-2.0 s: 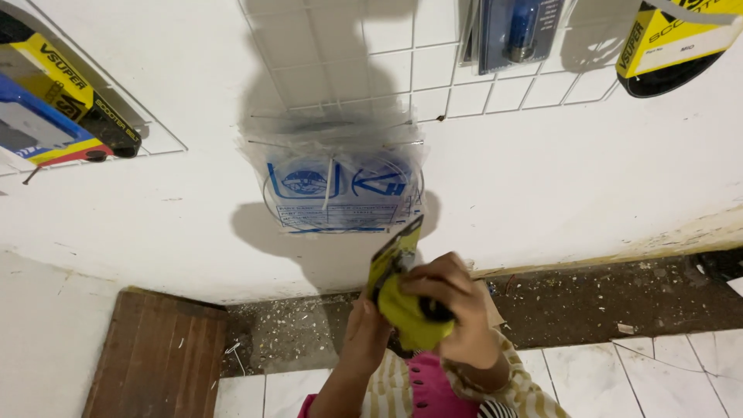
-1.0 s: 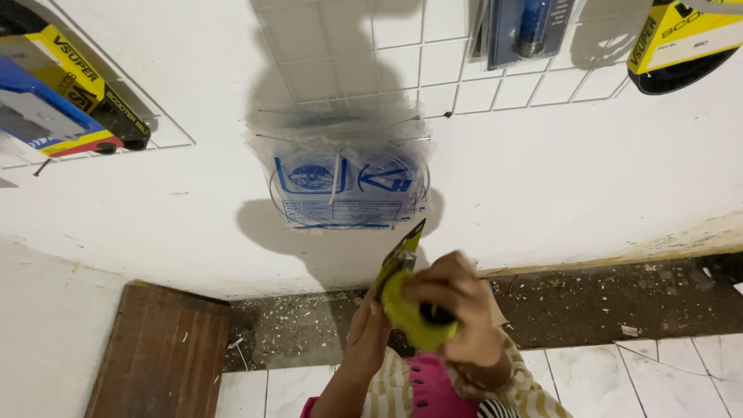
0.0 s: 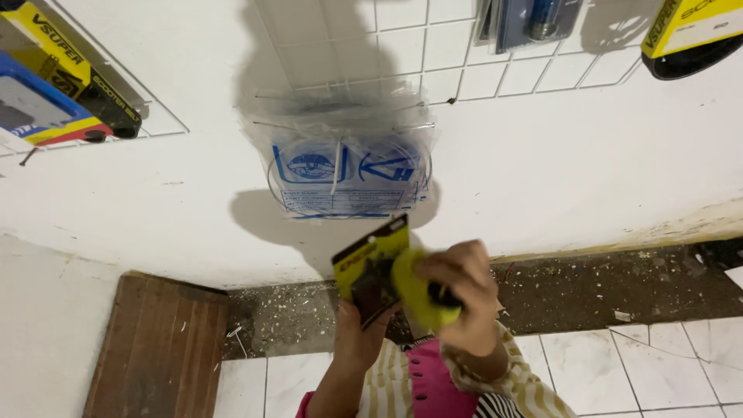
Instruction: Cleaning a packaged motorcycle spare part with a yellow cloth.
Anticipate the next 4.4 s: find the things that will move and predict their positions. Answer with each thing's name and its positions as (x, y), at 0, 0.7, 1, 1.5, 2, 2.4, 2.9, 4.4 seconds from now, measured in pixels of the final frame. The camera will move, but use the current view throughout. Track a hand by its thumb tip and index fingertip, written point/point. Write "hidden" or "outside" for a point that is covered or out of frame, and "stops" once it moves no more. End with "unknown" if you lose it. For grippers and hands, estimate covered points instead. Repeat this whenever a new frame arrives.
yellow and black brake pad package: (374, 273) (375, 267) (372, 259) (374, 266) (363, 259) (384, 254) (392, 266) (382, 267)
yellow cloth: (425, 290) (423, 282) (408, 307) (431, 277) (411, 301) (415, 303) (418, 289) (407, 308)
left hand: (390, 304)/(378, 279) (388, 302)/(378, 285) (381, 300)/(372, 279) (374, 293)/(383, 267) (359, 294)/(377, 272) (369, 292)/(386, 260) (379, 296)/(380, 263) (353, 303)/(374, 269)
right hand: (403, 287)/(413, 273) (403, 280)/(412, 260) (388, 308)/(396, 283) (413, 273)/(423, 256) (399, 295)/(402, 280) (402, 288)/(407, 274) (395, 287)/(406, 273) (391, 302)/(397, 287)

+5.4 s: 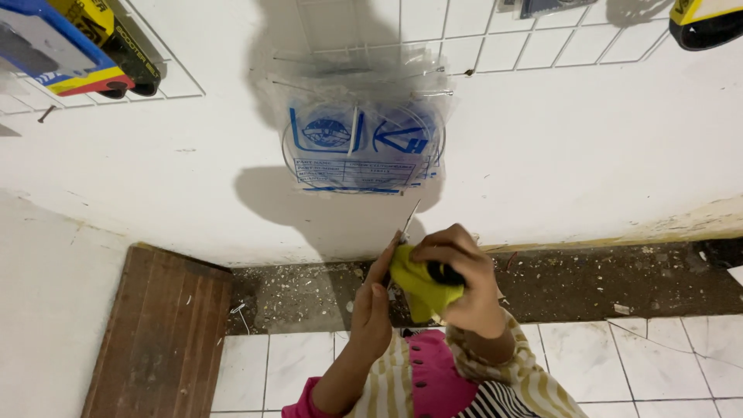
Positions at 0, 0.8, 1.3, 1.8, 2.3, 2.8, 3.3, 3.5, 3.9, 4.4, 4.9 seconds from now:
yellow and black brake pad package: (395, 250) (375, 249) (363, 244) (345, 257) (341, 257) (357, 248) (381, 246) (386, 242) (388, 243) (385, 247) (380, 246)
yellow cloth: (425, 282) (415, 294) (410, 309) (406, 300) (411, 275) (414, 283) (420, 273) (428, 265) (436, 247) (434, 248) (425, 262)
left hand: (380, 283)/(393, 245) (359, 287)/(375, 255) (369, 283)/(374, 258) (361, 283)/(364, 240) (348, 292)/(349, 244) (366, 278)/(362, 255) (366, 277)/(375, 245) (377, 276)/(387, 250) (367, 274)/(380, 249) stops
right hand: (408, 283)/(414, 258) (402, 291)/(403, 275) (397, 311)/(400, 285) (397, 301)/(392, 283) (401, 280)/(397, 258) (405, 281)/(401, 256) (402, 267)/(411, 249) (408, 263)/(418, 243) (418, 251)/(435, 218) (415, 246)/(433, 218) (402, 261)/(413, 242)

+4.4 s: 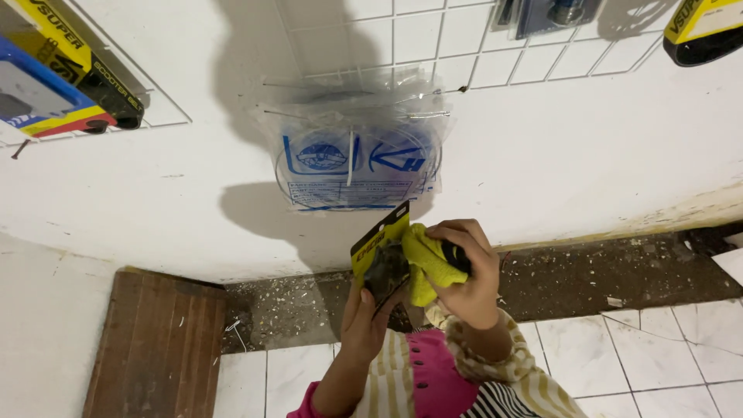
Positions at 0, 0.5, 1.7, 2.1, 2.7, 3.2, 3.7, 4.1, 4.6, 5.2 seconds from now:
yellow and black brake pad package: (382, 259) (377, 259) (385, 265) (387, 259) (379, 255) (385, 264) (395, 276) (398, 274) (383, 272) (365, 265)
yellow cloth: (433, 261) (425, 277) (428, 273) (427, 273) (403, 308) (413, 292) (436, 258) (439, 258) (439, 271) (428, 285)
left hand: (365, 289)/(375, 260) (366, 291)/(374, 264) (365, 295)/(385, 260) (368, 292)/(383, 257) (359, 294)/(376, 263) (366, 297)/(382, 263) (382, 300)/(392, 265) (383, 302)/(395, 266) (356, 305)/(377, 269) (338, 295)/(364, 264)
right hand: (413, 260)/(430, 231) (402, 275)/(411, 257) (411, 279)/(420, 249) (411, 273)/(419, 249) (388, 307)/(393, 284) (394, 285)/(407, 261) (417, 262)/(434, 239) (421, 262)/(435, 233) (425, 260)/(437, 237) (425, 287)/(416, 258)

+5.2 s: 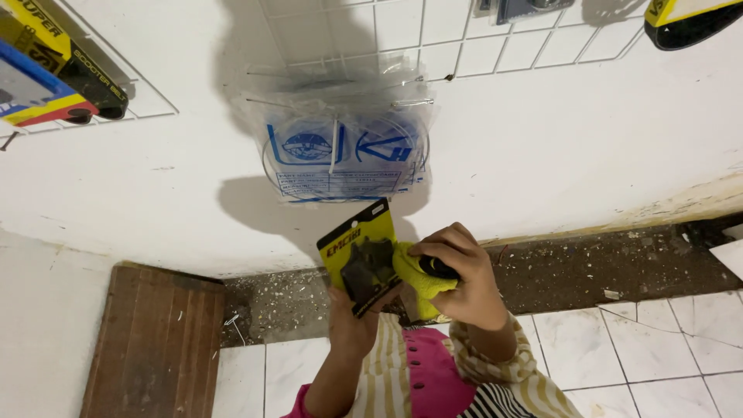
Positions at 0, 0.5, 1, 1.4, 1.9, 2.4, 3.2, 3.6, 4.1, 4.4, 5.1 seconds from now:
yellow and black brake pad package: (361, 258) (359, 254) (369, 253) (388, 258) (392, 252) (382, 242) (386, 234) (377, 231) (367, 235) (366, 240) (357, 245)
yellow cloth: (424, 276) (425, 279) (412, 294) (427, 260) (429, 261) (410, 289) (412, 245) (391, 264) (382, 266) (375, 293) (410, 296)
left hand: (335, 288)/(360, 257) (369, 285)/(359, 259) (344, 286)/(369, 260) (365, 283)/(380, 257) (395, 288)/(386, 260) (358, 267)/(379, 240) (351, 258)/(382, 224) (330, 274)/(376, 233) (326, 290)/(364, 239) (315, 290)/(349, 244) (371, 286)/(370, 261)
right hand: (420, 279)/(411, 250) (417, 281)/(412, 256) (413, 301)/(400, 274) (408, 263)/(417, 237) (410, 266)/(418, 240) (409, 289)/(398, 266) (397, 248)/(404, 220) (381, 271)/(380, 242) (367, 273)/(366, 243) (365, 291)/(358, 278) (405, 298)/(391, 276)

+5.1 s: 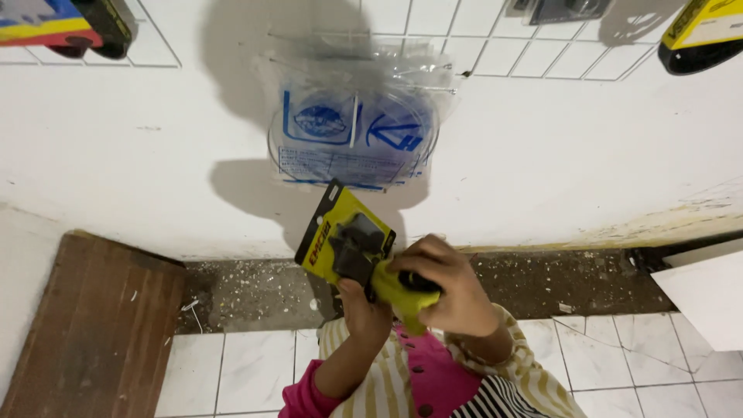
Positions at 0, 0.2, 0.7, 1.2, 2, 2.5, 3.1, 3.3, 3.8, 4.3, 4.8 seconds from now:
yellow and black brake pad package: (347, 239) (345, 247) (345, 233) (362, 240) (379, 247) (364, 238) (381, 238) (384, 248) (384, 229) (377, 247) (378, 249)
yellow cloth: (405, 294) (409, 299) (410, 269) (422, 242) (418, 251) (390, 275) (405, 273) (418, 248) (404, 267) (416, 239) (434, 225)
left hand: (358, 282)/(358, 256) (373, 283)/(360, 262) (364, 273)/(352, 256) (339, 266)/(354, 244) (358, 272)/(373, 250) (360, 280)/(358, 258) (363, 271)/(379, 241) (369, 274)/(382, 244) (366, 271)/(378, 243) (365, 268)/(377, 240) (356, 278)/(373, 246)
right hand: (399, 295)/(389, 272) (397, 297)/(393, 274) (393, 267)/(398, 245) (403, 240)/(416, 217) (398, 244)/(412, 228) (376, 271)/(381, 250) (389, 266)/(397, 247) (396, 252)/(409, 227) (391, 262)/(396, 237) (395, 234)/(410, 211) (414, 226)/(429, 205)

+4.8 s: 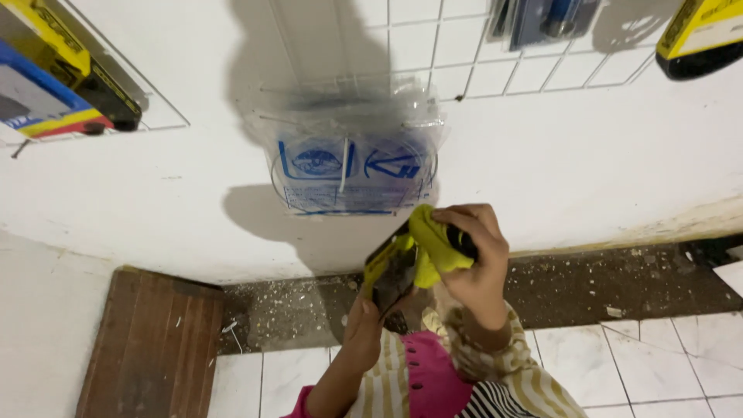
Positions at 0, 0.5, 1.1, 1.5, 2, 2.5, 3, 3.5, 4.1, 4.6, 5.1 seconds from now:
yellow and black brake pad package: (390, 268) (393, 264) (392, 269) (381, 276) (372, 264) (380, 267) (381, 275) (380, 280) (370, 278) (376, 289) (367, 276)
yellow cloth: (440, 244) (421, 306) (423, 281) (428, 279) (410, 292) (419, 285) (424, 261) (421, 262) (415, 268) (422, 277) (434, 302)
left hand: (370, 298)/(386, 265) (376, 304)/(387, 268) (380, 305)/(385, 266) (357, 306)/(374, 277) (363, 303)/(368, 278) (357, 295)/(378, 272) (353, 293)/(380, 270) (354, 296)/(379, 278) (345, 300)/(369, 287) (344, 310)/(369, 292) (345, 306)/(362, 294)
right hand: (420, 246)/(433, 224) (402, 297)/(410, 277) (405, 286)/(411, 258) (410, 281)/(417, 251) (399, 306)/(393, 282) (395, 299)/(405, 269) (406, 274)/(408, 249) (401, 275)/(404, 251) (398, 276)/(401, 254) (404, 281)/(411, 259) (414, 307)/(417, 280)

